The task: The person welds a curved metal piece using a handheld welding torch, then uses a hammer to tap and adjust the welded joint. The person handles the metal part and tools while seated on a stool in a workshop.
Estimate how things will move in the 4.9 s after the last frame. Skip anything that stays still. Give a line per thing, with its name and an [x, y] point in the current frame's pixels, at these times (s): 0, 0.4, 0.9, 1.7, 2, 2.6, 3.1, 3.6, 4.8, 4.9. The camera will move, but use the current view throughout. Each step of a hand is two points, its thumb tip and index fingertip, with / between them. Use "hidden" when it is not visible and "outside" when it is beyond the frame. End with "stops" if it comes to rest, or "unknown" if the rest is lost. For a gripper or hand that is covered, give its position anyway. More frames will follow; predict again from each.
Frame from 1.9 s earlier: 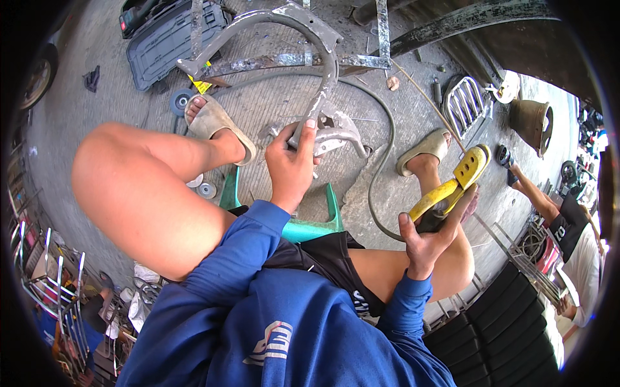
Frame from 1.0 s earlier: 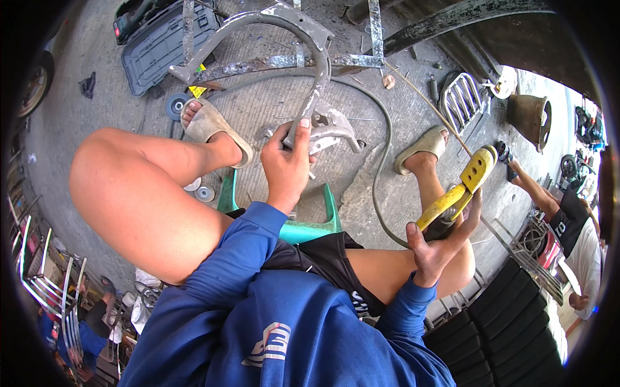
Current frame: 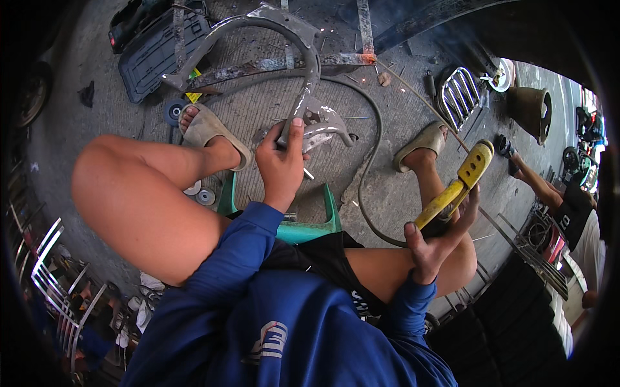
curved gray metal bracket: [313, 72] [313, 72] [312, 71] [311, 71] [309, 66] [306, 67] [301, 61] [296, 71] stops
yellow welding electrode holder: [458, 189] [457, 186] [461, 187] [381, 34] [347, 33] [360, 41] [324, 6] [326, 17] [456, 174] [454, 173]
left hand: [298, 120]/[303, 128] [298, 120]/[303, 128] [296, 119]/[302, 129] [295, 116]/[298, 126] [292, 117]/[294, 127] [288, 120]/[289, 132] [260, 118]/[264, 124] [264, 121]/[265, 130] [269, 130]/[278, 138] [269, 130]/[278, 138]
right hand: [409, 223]/[477, 188] [407, 220]/[475, 186] [457, 208]/[469, 179] [344, 48]/[403, 21] [329, 46]/[365, 21] [337, 58]/[379, 36] [319, 10]/[318, 1] [314, 33]/[326, 16] [407, 205]/[480, 169] [405, 203]/[478, 168]

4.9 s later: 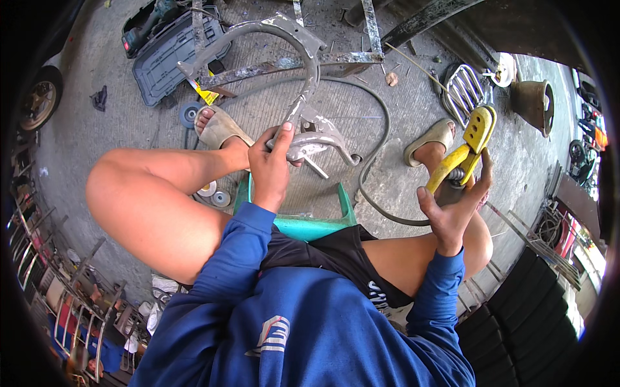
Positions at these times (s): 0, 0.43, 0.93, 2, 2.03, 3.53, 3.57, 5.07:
yellow welding electrode holder: [463, 157] [456, 155] [461, 153] [454, 148] [453, 148] [455, 150] [456, 150] [461, 151]

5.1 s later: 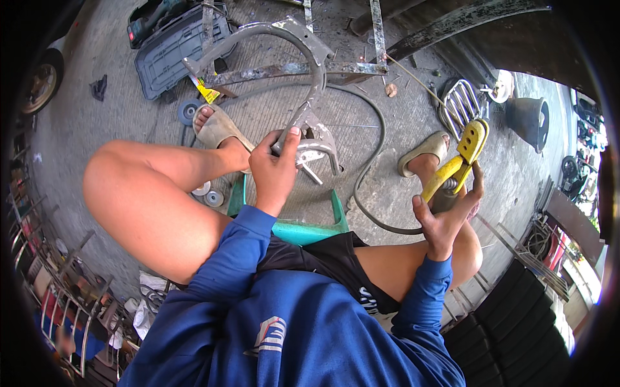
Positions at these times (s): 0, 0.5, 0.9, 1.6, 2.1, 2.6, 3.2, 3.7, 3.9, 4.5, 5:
right hand: [414, 194]/[477, 162] [415, 195]/[477, 164] [414, 195]/[479, 164] [414, 196]/[478, 163] [413, 197]/[476, 161] [414, 194]/[475, 160] [414, 193]/[475, 158] [416, 193]/[476, 160] [416, 194]/[476, 160] [416, 195]/[476, 161] [423, 203]/[481, 171]

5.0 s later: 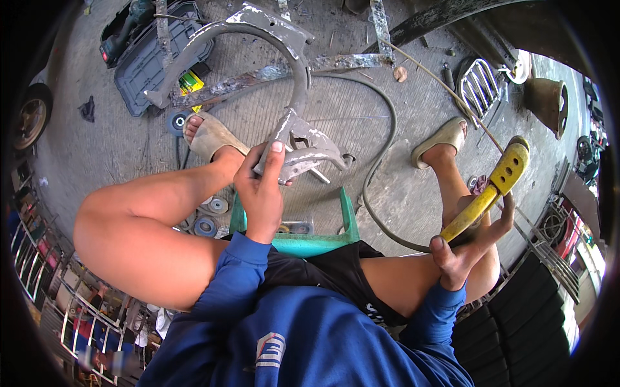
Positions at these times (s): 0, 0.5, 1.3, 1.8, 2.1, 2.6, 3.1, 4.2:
yellow welding electrode holder: [488, 196] [487, 199] [483, 191] [487, 216] [472, 223] [468, 218] [470, 216] [498, 217]
right hand: [435, 237]/[506, 191] [430, 238]/[503, 195] [424, 231]/[502, 187] [443, 271]/[504, 200] [433, 287]/[486, 207] [429, 280]/[487, 204] [430, 280]/[486, 204] [460, 273]/[498, 201]

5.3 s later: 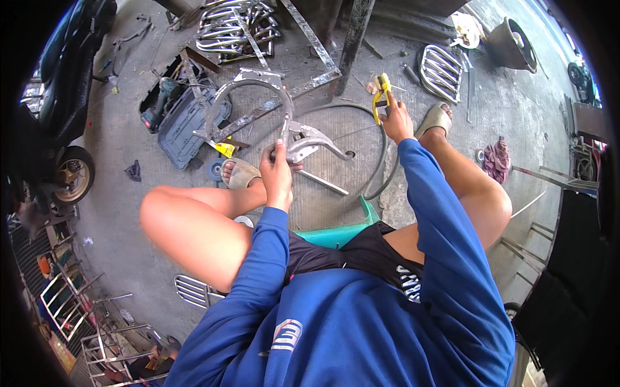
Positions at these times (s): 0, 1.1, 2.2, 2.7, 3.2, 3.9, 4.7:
curved gray metal bracket: [288, 108] [274, 95] [285, 140] [234, 120] [242, 117] [261, 120] [284, 110]
yellow welding electrode holder: [384, 100] [346, 106] stops
left hand: [278, 141]/[286, 144] [267, 120]/[273, 118] [174, 119]/[183, 134] [115, 149]/[124, 147] [129, 128]/[139, 130] [182, 103]/[183, 111] [212, 91]/[208, 102]
right hand: [383, 120]/[391, 95] [372, 81]/[336, 79] [466, 165]/[425, 183] [394, 142]/[378, 107] [351, 139]/[342, 150] [400, 106]/[352, 120] [491, 48]/[455, 79]

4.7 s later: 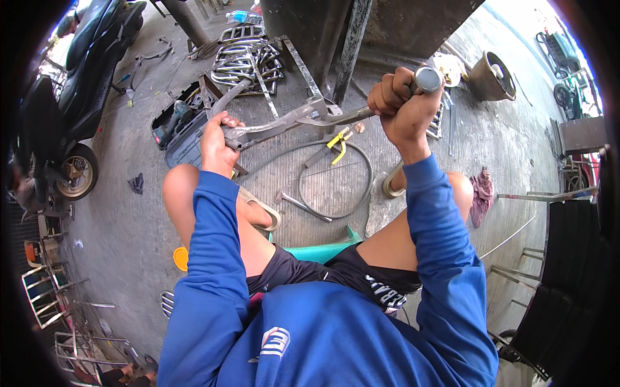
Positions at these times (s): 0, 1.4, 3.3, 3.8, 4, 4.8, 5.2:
curved gray metal bracket: [281, 126] [219, 131] [232, 154] [231, 155] [235, 158] [212, 137] [200, 88]
metal-handled hammer: [304, 208] [296, 203] [268, 162] [272, 140] [202, 134] [298, 201] [304, 237]
left hand: [225, 112]/[221, 119] [162, 140]/[170, 138] [184, 158]/[190, 161] [186, 157]/[192, 162] [190, 157]/[196, 163] [161, 141]/[169, 140] [123, 76]/[135, 69]
right hand: [432, 67]/[406, 95] [309, 209]/[310, 204] [235, 186]/[243, 177] [214, 171]/[224, 163] [213, 177]/[223, 167] [293, 200]/[303, 194] [289, 127]/[282, 139]

